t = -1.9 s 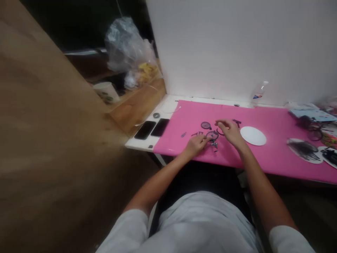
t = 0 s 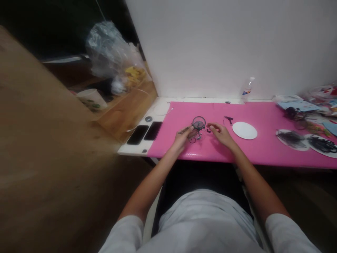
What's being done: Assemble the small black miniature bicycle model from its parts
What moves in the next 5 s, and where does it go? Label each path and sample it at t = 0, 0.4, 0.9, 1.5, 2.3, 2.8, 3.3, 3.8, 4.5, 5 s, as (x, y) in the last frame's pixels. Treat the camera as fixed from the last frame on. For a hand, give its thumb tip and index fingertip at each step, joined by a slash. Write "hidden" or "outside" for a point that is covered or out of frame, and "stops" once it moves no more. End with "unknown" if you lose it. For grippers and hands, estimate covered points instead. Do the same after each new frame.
left hand: (194, 127)/(194, 125) (187, 125)/(185, 121) (186, 126)/(186, 122) (186, 127)/(186, 123) (189, 128)/(189, 123) (193, 129)/(193, 125) (198, 131)/(198, 126) (199, 133)/(199, 128) (198, 136)/(199, 128) (201, 136)/(199, 127)
right hand: (210, 125)/(207, 124) (209, 134)/(204, 131) (207, 136)/(205, 130) (210, 135)/(209, 126) (210, 132)/(208, 133) (218, 123)/(215, 124) (208, 130)/(207, 125) (207, 129)/(209, 129) stops

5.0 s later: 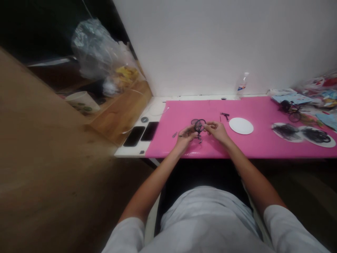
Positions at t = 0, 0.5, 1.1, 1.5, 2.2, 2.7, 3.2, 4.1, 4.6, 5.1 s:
left hand: (198, 133)/(196, 125) (197, 129)/(195, 127) (193, 127)/(191, 125) (194, 128)/(191, 126) (198, 130)/(195, 128) (201, 133)/(198, 129) (202, 134)/(199, 130) (200, 134)/(198, 130) stops
right hand: (202, 125)/(205, 125) (202, 126)/(203, 126) (208, 122)/(207, 119) (205, 127)/(207, 121) (200, 129)/(202, 125) (201, 130)/(200, 128) (201, 129)/(201, 131) (202, 129)/(197, 127) (201, 130)/(196, 127) (202, 130)/(196, 131)

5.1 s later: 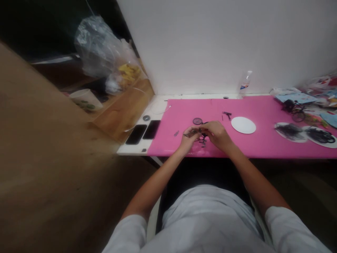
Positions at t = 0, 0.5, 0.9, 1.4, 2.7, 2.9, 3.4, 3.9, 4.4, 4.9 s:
right hand: (204, 129)/(199, 129) (204, 129)/(199, 130) (204, 129)/(199, 130) (204, 130)/(199, 130) (203, 129)/(198, 125) (203, 130)/(199, 122) (204, 128)/(199, 121) stops

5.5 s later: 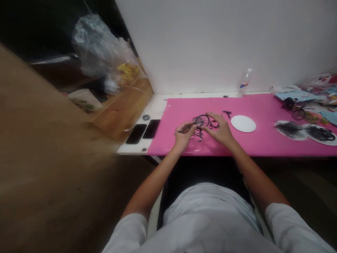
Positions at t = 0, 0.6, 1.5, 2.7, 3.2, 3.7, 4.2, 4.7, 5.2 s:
black miniature bicycle frame with wheel: (200, 127) (199, 128) (200, 128) (201, 129) (200, 130) (199, 130) (200, 131) (196, 128) (190, 126)
left hand: (197, 125)/(194, 123) (197, 125)/(194, 123) (198, 127)/(197, 122) (199, 131)/(198, 127) (198, 131)/(201, 124) (197, 131)/(201, 125) (201, 131)/(201, 126) (196, 127)/(194, 122) (192, 123)/(188, 119)
right hand: (201, 127)/(204, 113) (201, 126)/(203, 117) (201, 127)/(204, 117) (202, 129)/(203, 117) (201, 130)/(202, 114) (202, 129)/(200, 114) (206, 126)/(201, 124) (207, 121)/(204, 117) (206, 132)/(204, 133)

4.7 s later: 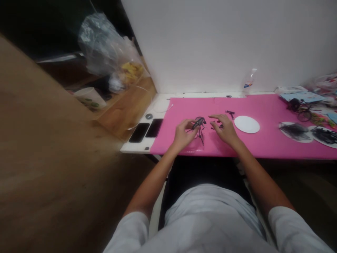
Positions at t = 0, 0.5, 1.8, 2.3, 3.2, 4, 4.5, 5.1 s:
left hand: (199, 127)/(197, 122) (196, 123)/(191, 119) (195, 121)/(190, 120) (196, 122)/(190, 120) (205, 129)/(198, 126) stops
right hand: (211, 122)/(207, 117) (208, 132)/(207, 133) (211, 133)/(212, 136) (212, 133)/(212, 135) (205, 127)/(204, 128) stops

